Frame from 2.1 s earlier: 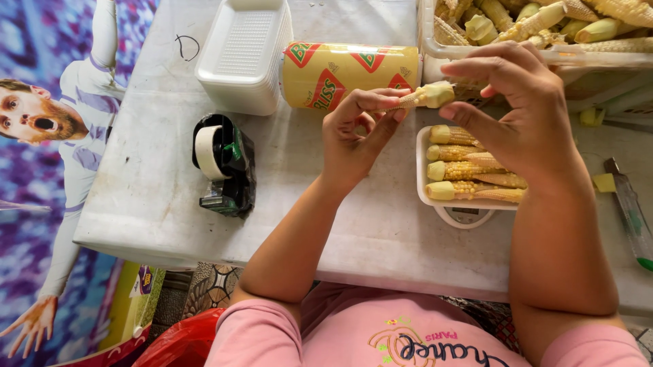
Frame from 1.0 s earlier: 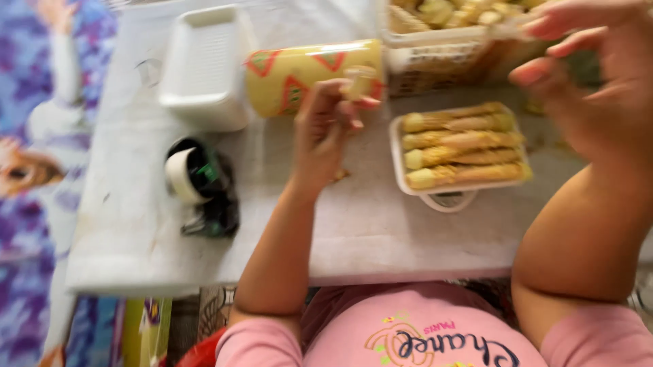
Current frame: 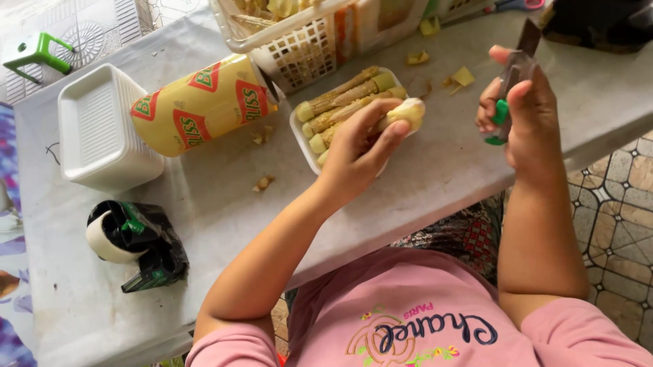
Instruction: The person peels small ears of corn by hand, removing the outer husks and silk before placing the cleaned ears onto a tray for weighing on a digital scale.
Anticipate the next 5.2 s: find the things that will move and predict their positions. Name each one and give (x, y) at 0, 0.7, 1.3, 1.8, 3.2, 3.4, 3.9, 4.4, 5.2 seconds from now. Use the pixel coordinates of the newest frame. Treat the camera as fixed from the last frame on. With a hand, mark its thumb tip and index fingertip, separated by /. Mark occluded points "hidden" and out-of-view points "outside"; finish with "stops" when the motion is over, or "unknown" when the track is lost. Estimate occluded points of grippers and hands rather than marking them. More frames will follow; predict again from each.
baby corn ear: (402, 115) (462, 109) (464, 117) (464, 119) (270, 113) (240, 130) (234, 143) (238, 142) (229, 143)
green and gray utility knife: (512, 86) (504, 139) (502, 138) (497, 137) (472, 80) stops
left hand: (404, 125)/(405, 115) (468, 120)/(472, 107) (468, 125)/(471, 105) (466, 127)/(470, 105) (270, 123)/(265, 103) (241, 140)/(232, 129) (229, 152)/(223, 149) (234, 151)/(227, 150) (238, 149)/(219, 145)
right hand: (515, 83)/(493, 58) (507, 130)/(480, 103) (498, 132)/(474, 103) (493, 130)/(474, 106) outside/(443, 5) (317, 32)/(324, 25) (261, 114)/(260, 108) (248, 119)/(261, 125) (264, 112)/(272, 111)

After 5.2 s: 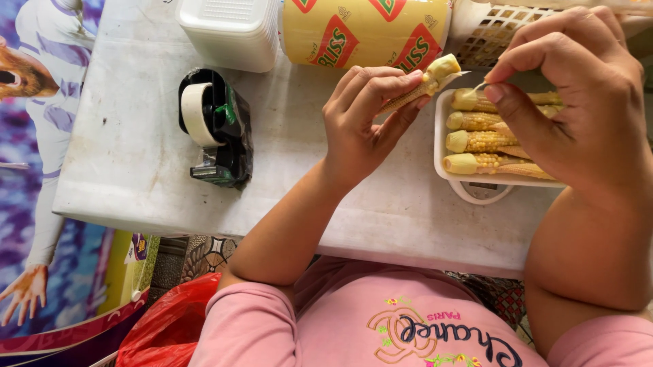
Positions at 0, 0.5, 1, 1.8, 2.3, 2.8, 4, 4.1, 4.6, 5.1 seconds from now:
baby corn ear: (422, 85) (436, 84) (441, 90) (424, 82) (429, 83) (428, 84) (438, 85) (441, 88) (444, 107) (440, 111)
left hand: (422, 96)/(415, 80) (431, 96)/(428, 79) (439, 102)/(433, 86) (426, 94)/(418, 78) (428, 96)/(421, 80) (429, 97)/(420, 78) (427, 94)/(429, 80) (429, 94)/(433, 83) (435, 105)/(441, 99) (435, 112)/(440, 100)

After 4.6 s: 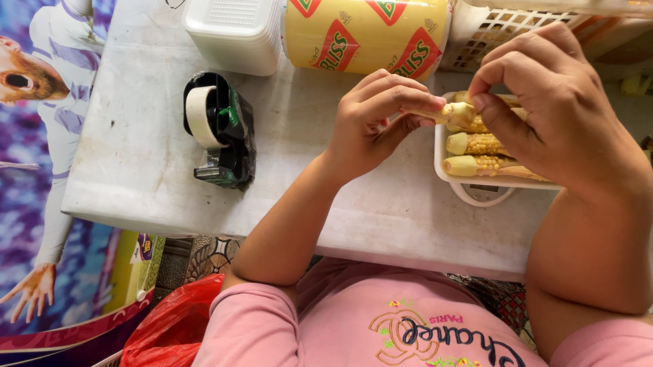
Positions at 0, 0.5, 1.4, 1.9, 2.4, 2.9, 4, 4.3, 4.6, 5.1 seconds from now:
baby corn ear: (443, 114) (439, 117) (442, 116) (441, 113) (421, 81) (421, 81) (424, 95) stops
left hand: (434, 112)/(439, 106) (434, 119)/(438, 107) (431, 119)/(437, 108) (432, 120)/(434, 103) (423, 98)/(413, 83) (422, 92)/(415, 83) (429, 100)/(424, 95) stops
right hand: (477, 87)/(481, 95) (464, 100)/(476, 107) (463, 101)/(466, 98) (475, 87)/(478, 93) (467, 97)/(469, 102) (502, 62)/(502, 73) (468, 76)/(455, 89) (446, 93)/(456, 93) (465, 68)/(475, 81) (465, 78)/(464, 90)

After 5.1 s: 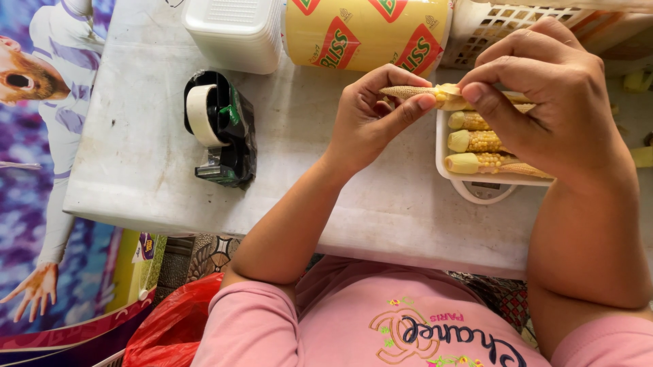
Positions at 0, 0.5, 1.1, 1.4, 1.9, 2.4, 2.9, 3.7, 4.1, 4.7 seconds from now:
baby corn ear: (426, 95) (425, 95) (424, 94) (426, 94) (433, 90) (448, 102) (479, 130) (485, 165) (492, 164) (598, 122)
left hand: (430, 101)/(425, 96) (429, 101)/(425, 94) (428, 100)/(424, 95) (430, 105)/(428, 91) (434, 102)/(432, 86) (447, 112)/(436, 99) (466, 139)/(467, 142) (465, 162)/(484, 168) (481, 166)/(492, 141) (438, 111)/(434, 109)
right hand: (465, 76)/(464, 88) (457, 86)/(462, 93) (455, 82)/(458, 94) (460, 73)/(470, 85) (579, 48)/(588, 47) outside (625, 80)/(650, 77) (488, 169)/(481, 153) (484, 163)/(487, 161) (593, 136)/(614, 121)

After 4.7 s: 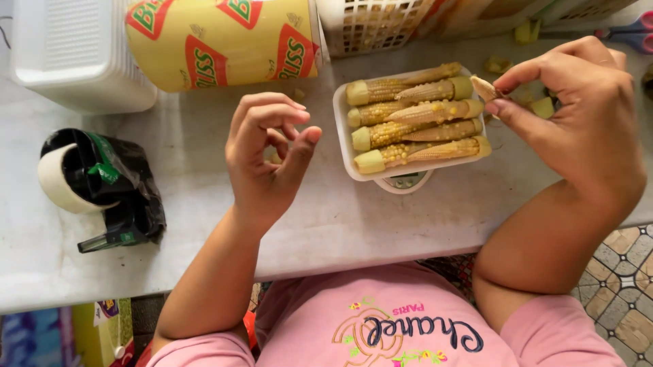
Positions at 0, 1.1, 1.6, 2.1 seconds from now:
left hand: (308, 127)/(303, 125) (303, 121)/(303, 125) (309, 122)/(309, 125) (328, 125)/(321, 100)

